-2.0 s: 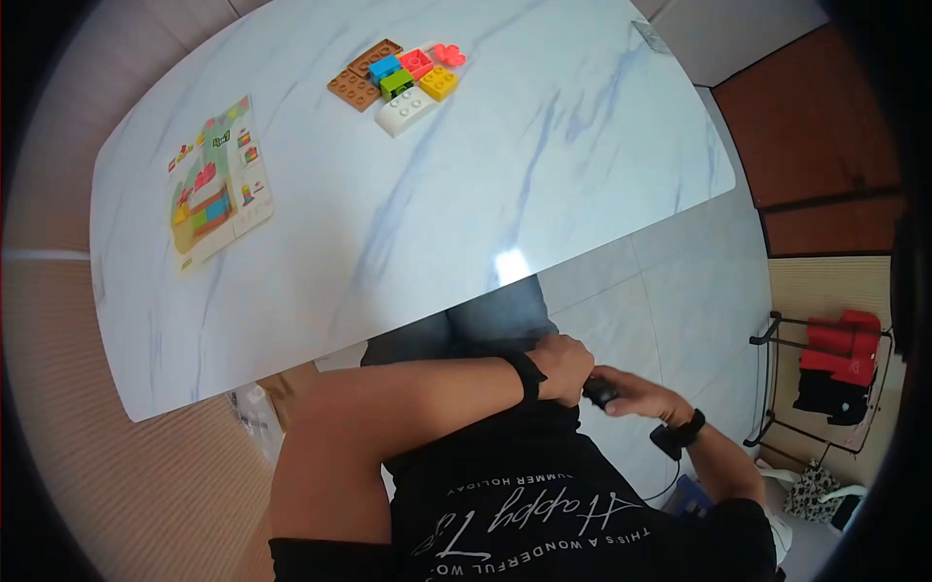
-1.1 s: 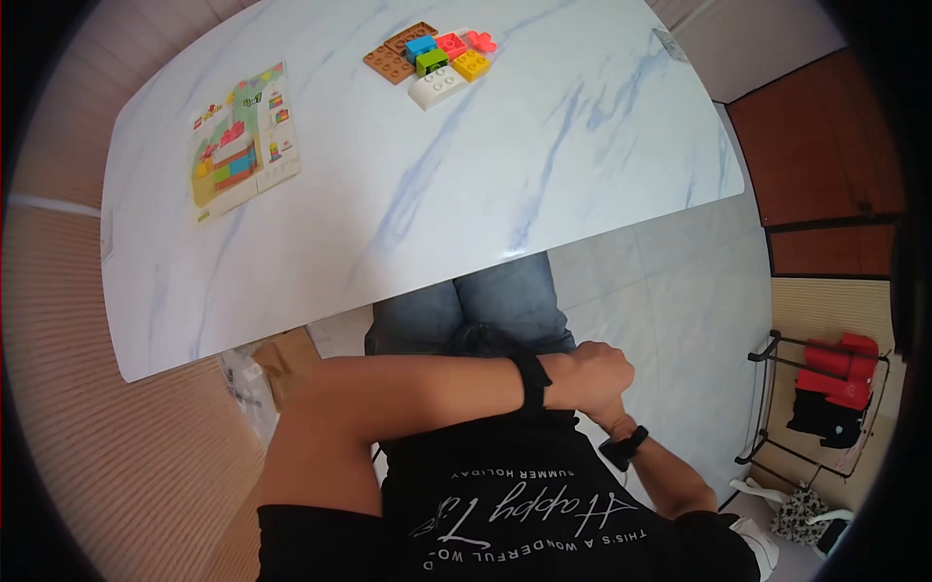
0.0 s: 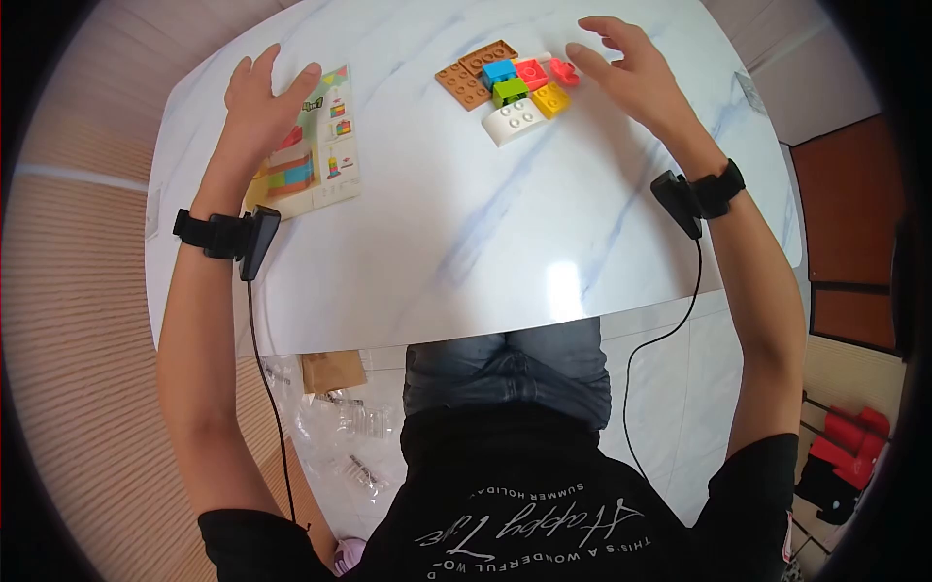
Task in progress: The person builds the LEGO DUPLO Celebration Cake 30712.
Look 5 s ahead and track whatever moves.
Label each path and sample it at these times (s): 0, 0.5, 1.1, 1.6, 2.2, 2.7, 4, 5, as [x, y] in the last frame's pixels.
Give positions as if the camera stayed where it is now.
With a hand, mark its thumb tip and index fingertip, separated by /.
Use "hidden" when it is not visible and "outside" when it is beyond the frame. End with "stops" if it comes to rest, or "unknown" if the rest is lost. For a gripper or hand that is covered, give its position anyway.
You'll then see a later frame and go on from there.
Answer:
left hand: [313, 66]/[273, 46] [327, 46]/[286, 25] [333, 12]/[285, 10] outside outside outside unknown
right hand: [575, 47]/[590, 25] [567, 17]/[573, 11] outside outside outside outside [458, 11]/[465, 15] [479, 20]/[496, 13]

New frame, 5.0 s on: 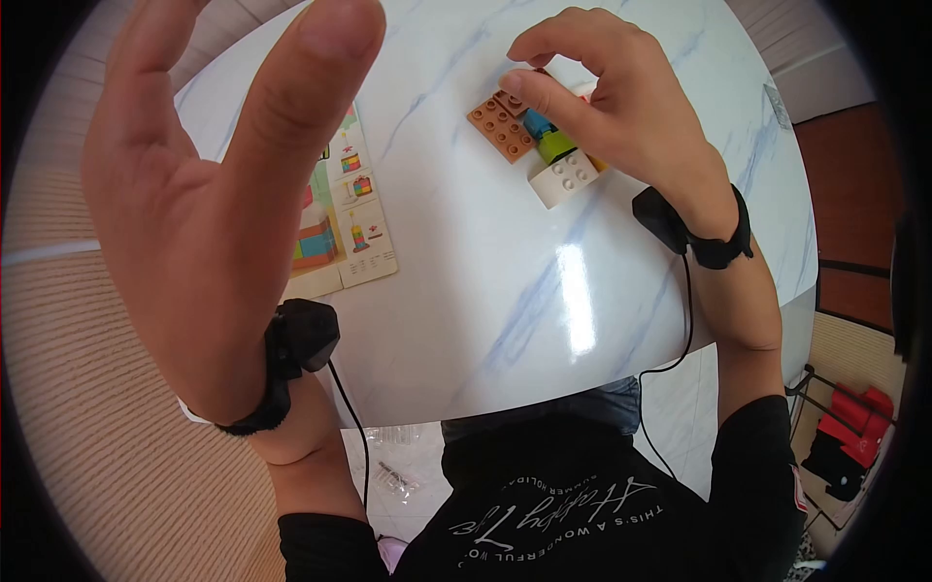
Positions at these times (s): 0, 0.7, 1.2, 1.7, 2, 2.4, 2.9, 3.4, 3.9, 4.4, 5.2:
brown 2x4 plate: [501, 129] [501, 129] [501, 129] [501, 129] [501, 128] [491, 126] [515, 35] [465, 61] [471, 116] [521, 185] [531, 182]
lime green brick: [556, 147] [556, 147] [556, 147] [556, 147] [556, 147] [556, 147] [556, 147] [567, 156] [576, 124] [542, 136] [531, 142]
right hand: [520, 80]/[536, 64] [537, 78]/[542, 60] [542, 96]/[542, 83] [587, 104]/[565, 86] [521, 155]/[510, 123] [510, 154]/[496, 119] [542, 72]/[535, 42] [566, 131]/[595, 115] [600, 126]/[572, 87] [576, 131]/[525, 96] [557, 144]/[519, 112]

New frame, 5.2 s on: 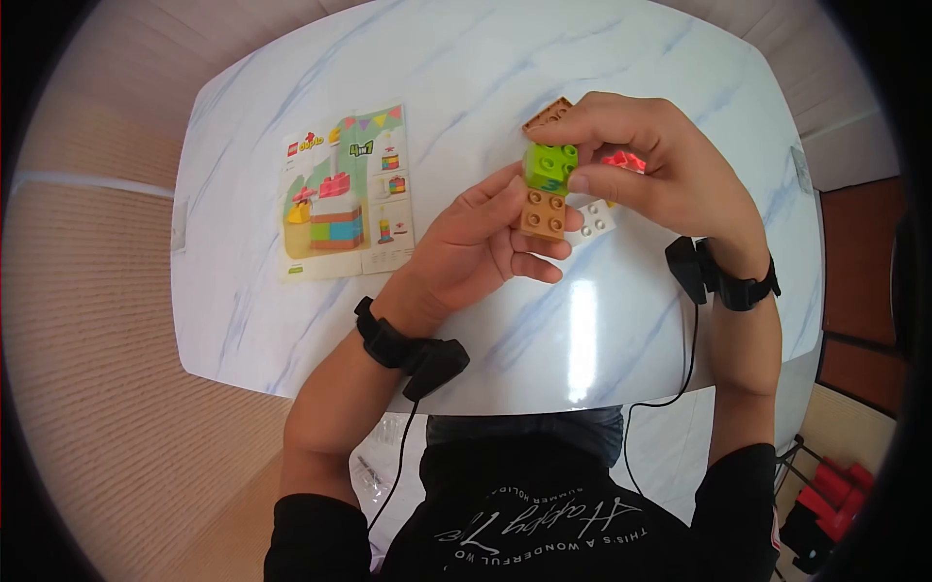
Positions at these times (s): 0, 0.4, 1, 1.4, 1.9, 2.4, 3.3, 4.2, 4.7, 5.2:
brown 2x4 plate: [545, 201] [540, 192] [502, 154] [508, 161] [519, 171] [496, 152] [484, 156] [513, 203] [501, 209] [502, 188]
lime green brick: [550, 164] [537, 157] [489, 122] [491, 129] [507, 143] [485, 131] [451, 130] [514, 160] [490, 156] [466, 146]
yellow brick: hidden hidden [609, 189] [617, 204] [539, 176] [517, 138] [491, 138] [537, 206] [518, 205] [510, 172]
blue brick: [572, 155] [572, 155] [572, 155] [572, 155] [572, 155] [572, 155] [572, 155] [534, 152] [521, 153] [487, 130]
left hand: [497, 171]/[554, 171] [500, 168]/[544, 154] [468, 134]/[500, 120] [484, 143]/[508, 123] [515, 161]/[507, 123] [502, 143]/[501, 120] [465, 127]/[474, 103] [526, 170]/[545, 154] [505, 154]/[538, 152] [475, 129]/[520, 128]
right hand: [574, 170]/[544, 136] [567, 166]/[532, 125] [634, 187]/[614, 164] [634, 210]/[620, 173] [537, 137]/[556, 150] [503, 140]/[528, 119] [589, 84]/[588, 39] [554, 166]/[511, 97] [544, 165]/[499, 121] [515, 184]/[491, 118]

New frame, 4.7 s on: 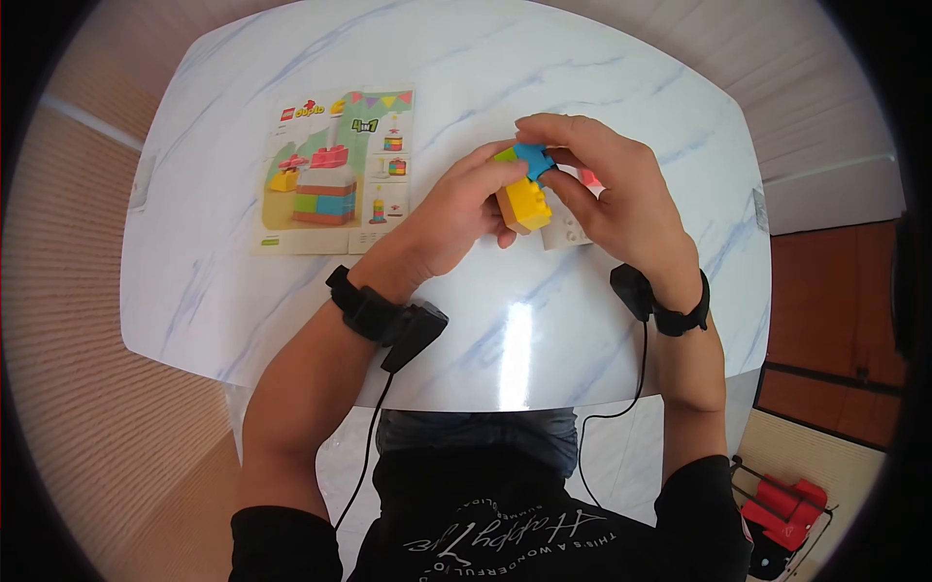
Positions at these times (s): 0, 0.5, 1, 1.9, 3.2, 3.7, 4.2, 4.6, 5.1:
brown 2x4 plate: [507, 207] [513, 187] [496, 168] [503, 172] [500, 166] [505, 173] [494, 165] stops
lime green brick: [505, 157] [489, 144] [466, 133] [483, 140] [476, 138] [490, 143] [495, 148] stops
yellow brick: [529, 204] [533, 172] [514, 153] [523, 161] [517, 151] [526, 162] [534, 170] [534, 167] [537, 177]
blue brick: [534, 159] [512, 132] [494, 118] [501, 125] [488, 122] [504, 124] [513, 129] stops
coral pink brick: [590, 178] [590, 178] [590, 178] [602, 160] [596, 165] [574, 155] [559, 153] [548, 134] [548, 142]
left hand: [518, 158]/[542, 162] [495, 130]/[532, 137] [478, 117]/[509, 131] [493, 136]/[514, 132] [483, 140]/[508, 133] [500, 149]/[515, 122] [528, 161]/[519, 113] [530, 154]/[512, 105] [528, 158]/[510, 102]
right hand: [553, 173]/[528, 126] [533, 184]/[528, 121] [621, 124]/[621, 74] [592, 160]/[588, 127] [587, 171]/[598, 141] [588, 146]/[565, 119] [579, 118]/[552, 140] [551, 138]/[541, 138] [544, 163]/[543, 140]

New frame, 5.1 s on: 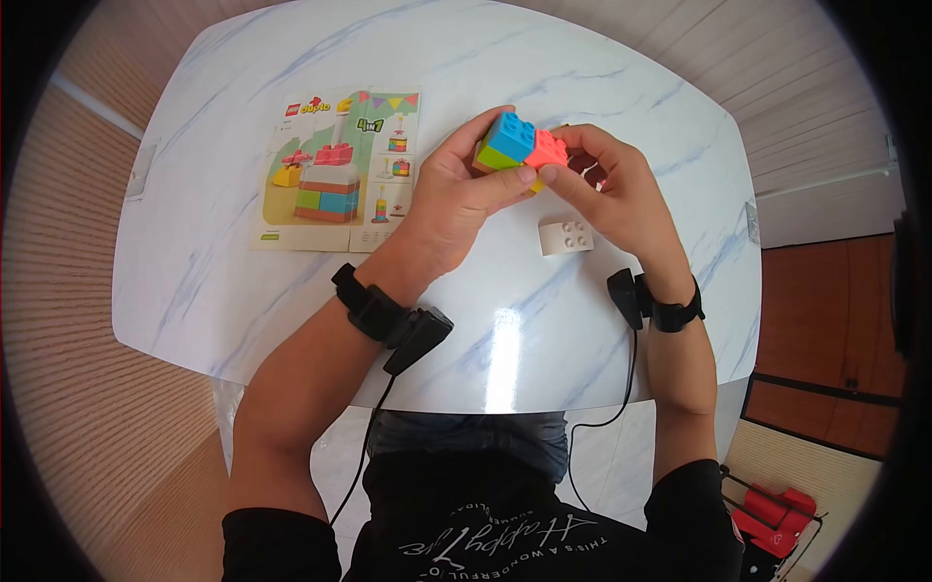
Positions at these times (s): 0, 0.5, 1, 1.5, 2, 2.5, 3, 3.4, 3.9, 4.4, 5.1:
brown 2x4 plate: [488, 169] [501, 174] [506, 174] [499, 164] [501, 167] [505, 180] [509, 185] [509, 188] [509, 189] [507, 181] [511, 191]
brown 2x4 plate: [554, 144] [554, 144] [554, 144] [554, 144] [545, 150] [593, 129] [559, 149] [550, 145] [553, 146] [535, 131] [558, 156]
lime green brick: [497, 157] [501, 152] [504, 153] [469, 139] [473, 142] [506, 160] [514, 167] [514, 169] [505, 163] [492, 153] [511, 169]
yellow brick: [534, 183] [540, 175] [543, 175] [515, 149] [519, 155] [544, 187] [548, 198] [549, 202] [543, 195] [530, 179] [546, 201]
blue brick: [511, 137] [511, 132] [513, 133] [475, 117] [481, 121] [521, 141] [530, 151] [531, 154] [521, 149] [504, 137] [527, 156]
coral pink brick: [548, 150] [546, 147] [546, 149] [515, 125] [519, 131] [552, 161] [560, 178] [559, 183] [554, 174] [537, 157] [558, 185]
coral pink flower piece: hidden hidden hidden [616, 180] [616, 180] [616, 180] [616, 180] [616, 180] [616, 180] [622, 174] [572, 140]
left hand: [527, 165]/[511, 110] [528, 155]/[523, 126] [535, 154]/[536, 131] [492, 125]/[504, 121] [496, 129]/[507, 125] [537, 163]/[525, 123] [551, 176]/[536, 130] [550, 176]/[538, 130] [543, 166]/[532, 131] [521, 149]/[523, 128] [545, 177]/[536, 132]
right hand: [543, 169]/[542, 148] [521, 194]/[531, 119] [528, 183]/[541, 122] [613, 122]/[618, 89] [561, 161]/[540, 133] [606, 106]/[582, 91] [573, 114]/[544, 116] [559, 133]/[550, 125] [603, 120]/[595, 117] [622, 174]/[623, 158] [585, 121]/[559, 123]

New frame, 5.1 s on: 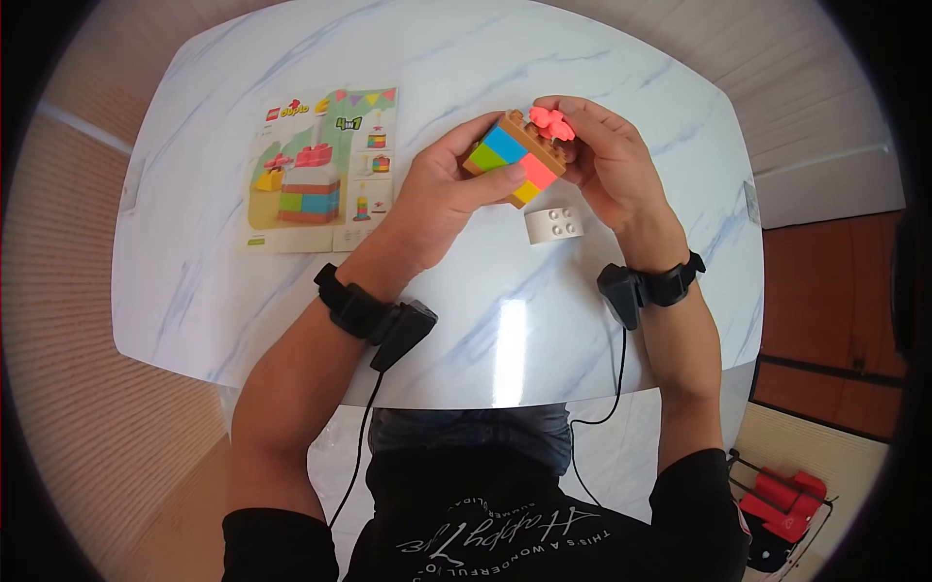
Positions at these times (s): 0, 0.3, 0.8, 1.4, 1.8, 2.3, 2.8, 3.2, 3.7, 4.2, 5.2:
brown 2x4 plate: [489, 180] [487, 178] [485, 178] [490, 180] [489, 179] [492, 184] [493, 186] [497, 183] [541, 150] [557, 151] [557, 151]
brown 2x4 plate: [533, 141] [530, 140] [529, 138] [520, 129] [523, 132] [533, 139] [534, 142] [520, 129] [563, 114] [579, 121] [579, 121]
lime green brick: [488, 159] [485, 158] [482, 155] [476, 150] [479, 153] [486, 158] [486, 161] [479, 159] [531, 141] [549, 142] [549, 142]
yellow brick: [526, 189] [525, 188] [522, 185] [518, 178] [520, 181] [526, 189] [525, 192] [523, 180] [560, 152] [575, 153] [575, 153]
blue brick: [504, 144] [501, 143] [499, 140] [492, 134] [495, 137] [504, 144] [503, 147] [493, 143] [539, 130] [556, 132] [556, 132]
coral pink brick: [537, 172] [536, 167] [534, 166] [528, 156] [531, 161] [538, 170] [539, 174] [531, 162] [567, 139] [584, 145] [584, 145]
coral pink flower piece: [550, 124] [547, 121] [536, 123] [603, 189] [603, 189] [603, 189] [603, 189] [603, 189] [603, 189] [603, 189] [568, 222]
white toy candle with yellow flame: [576, 152] [576, 152] [576, 152] [576, 152] [563, 136] [572, 108] [569, 112] [542, 93] [582, 90] [596, 104] [596, 104]
left hand: [521, 164]/[513, 119] [519, 159]/[508, 118] [517, 155]/[511, 117] [509, 146]/[509, 117] [514, 151]/[504, 114] [519, 161]/[511, 118] [520, 164]/[513, 120] [513, 154]/[503, 122] [506, 158]/[476, 116] [499, 151]/[488, 122] [501, 150]/[501, 127]
right hand: [562, 104]/[536, 108] [565, 105]/[535, 101] [555, 104]/[530, 107] [598, 162]/[597, 169] [579, 148]/[564, 135] [571, 114]/[561, 77] [568, 122]/[556, 91] [574, 111]/[565, 65] [567, 140]/[570, 113] [594, 151]/[603, 112] [579, 238]/[566, 197]

